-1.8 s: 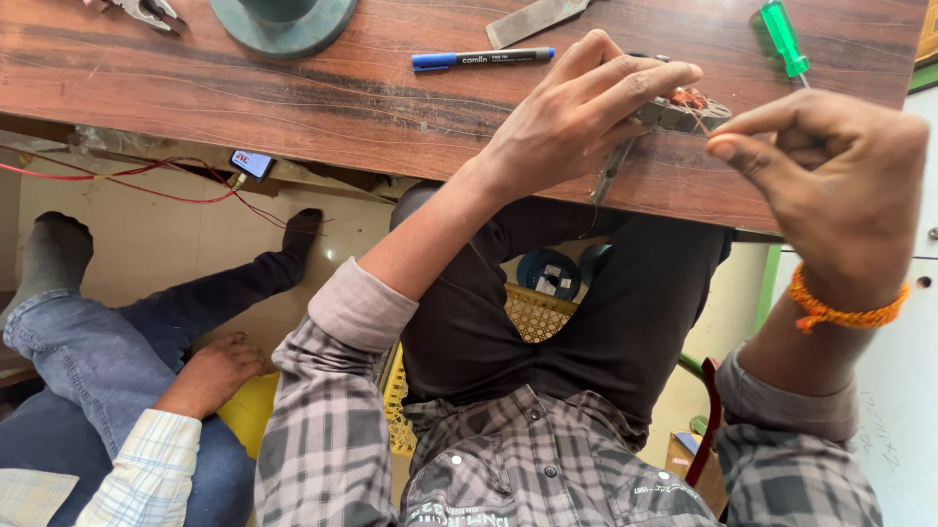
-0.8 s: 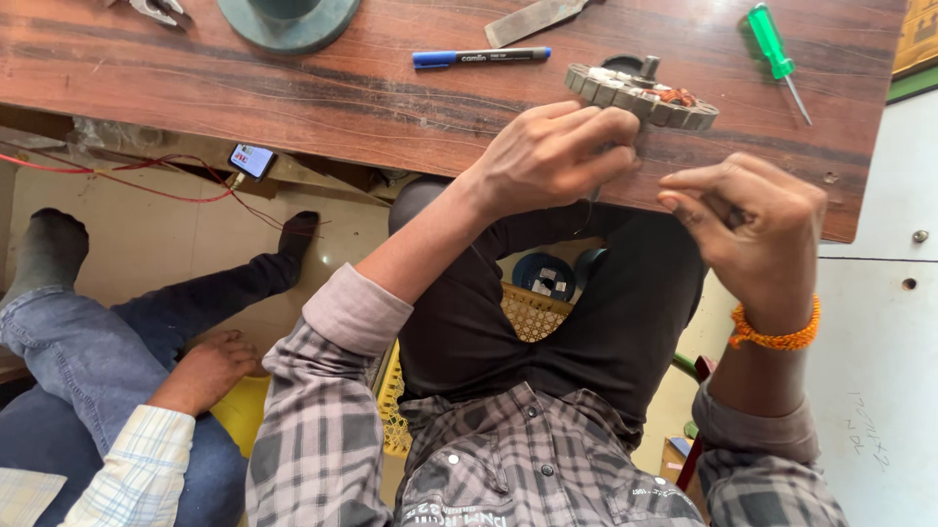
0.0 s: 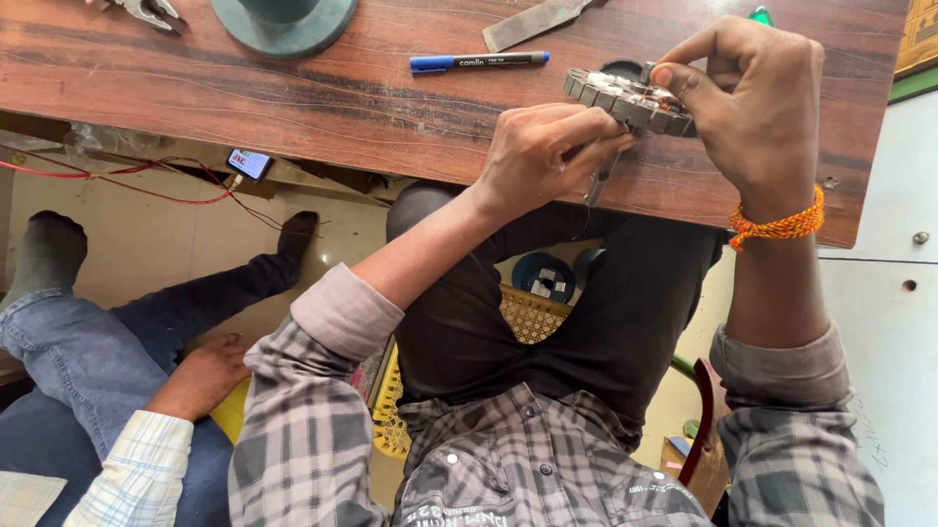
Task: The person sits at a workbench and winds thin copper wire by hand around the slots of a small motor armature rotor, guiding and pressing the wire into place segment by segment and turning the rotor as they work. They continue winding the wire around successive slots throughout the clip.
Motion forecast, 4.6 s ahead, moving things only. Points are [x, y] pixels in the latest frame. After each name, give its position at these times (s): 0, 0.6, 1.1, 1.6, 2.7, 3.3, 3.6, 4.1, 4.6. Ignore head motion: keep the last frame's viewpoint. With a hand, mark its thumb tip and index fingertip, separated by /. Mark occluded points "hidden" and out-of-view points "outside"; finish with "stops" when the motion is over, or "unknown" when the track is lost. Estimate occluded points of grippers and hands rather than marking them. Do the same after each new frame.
slotted motor armature rotor: [635, 101] [633, 102] [648, 110] [649, 114] [649, 114] [640, 100] [635, 94] [646, 98] [652, 109]
thin copper wire: [651, 81] [641, 85] [657, 85] [719, 86] [631, 179] [638, 208] [641, 112] [669, 61] [733, 81]
left hand: [628, 144]/[613, 135] [619, 142]/[612, 134] [629, 158]/[646, 106] [626, 137]/[655, 55] [627, 137]/[656, 91] [607, 173]/[604, 166] [617, 156]/[598, 153] [627, 138]/[611, 135] [634, 132]/[673, 88]
right hand: [664, 62]/[671, 58] [652, 71]/[660, 60] [666, 71]/[668, 66] [728, 76]/[743, 71] [633, 186]/[624, 170] [653, 212]/[656, 191] [658, 111]/[666, 103] [685, 51]/[687, 44] [746, 70]/[756, 62]

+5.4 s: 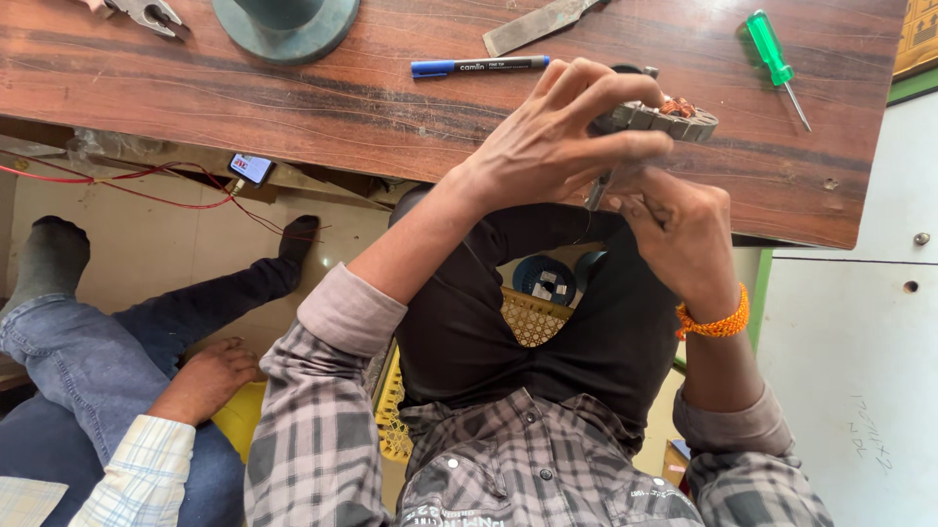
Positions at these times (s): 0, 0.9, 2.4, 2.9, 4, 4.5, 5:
slotted motor armature rotor: [648, 116] [631, 99] [653, 118] stops
thin copper wire: [611, 195] [645, 107] [636, 171] [621, 183] [657, 76] [721, 79] [640, 178]
left hand: [614, 176]/[652, 146] [618, 149]/[603, 149] [625, 144]/[669, 97] [599, 180]/[610, 162] [619, 140]/[601, 134] [629, 137]/[667, 109] [627, 142]/[663, 88]
right hand: [622, 195]/[618, 183] [661, 103]/[666, 103] [640, 178]/[646, 170] [635, 191]/[629, 184] [673, 61]/[673, 54] [733, 67]/[749, 61] [651, 175]/[652, 172]

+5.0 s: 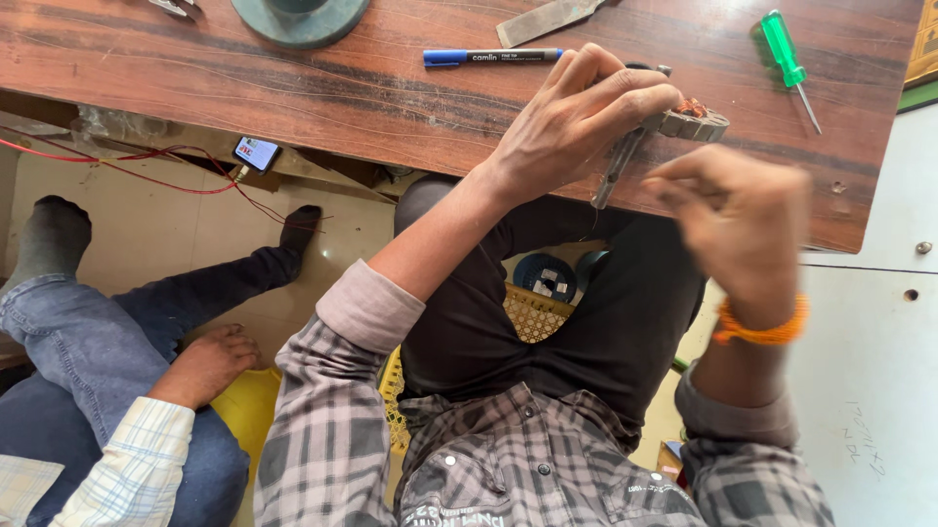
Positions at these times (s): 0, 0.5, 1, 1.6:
slotted motor armature rotor: [663, 114] [666, 69] [655, 67] [645, 65]
thin copper wire: [648, 176] [632, 135] [628, 157] [656, 61]
left hand: [636, 139]/[676, 86] [629, 95]/[693, 39] [602, 117]/[618, 106] [629, 117]/[614, 105]
right hand: [659, 173]/[660, 170] [643, 138]/[641, 132] [640, 163]/[639, 153] [666, 66]/[677, 67]

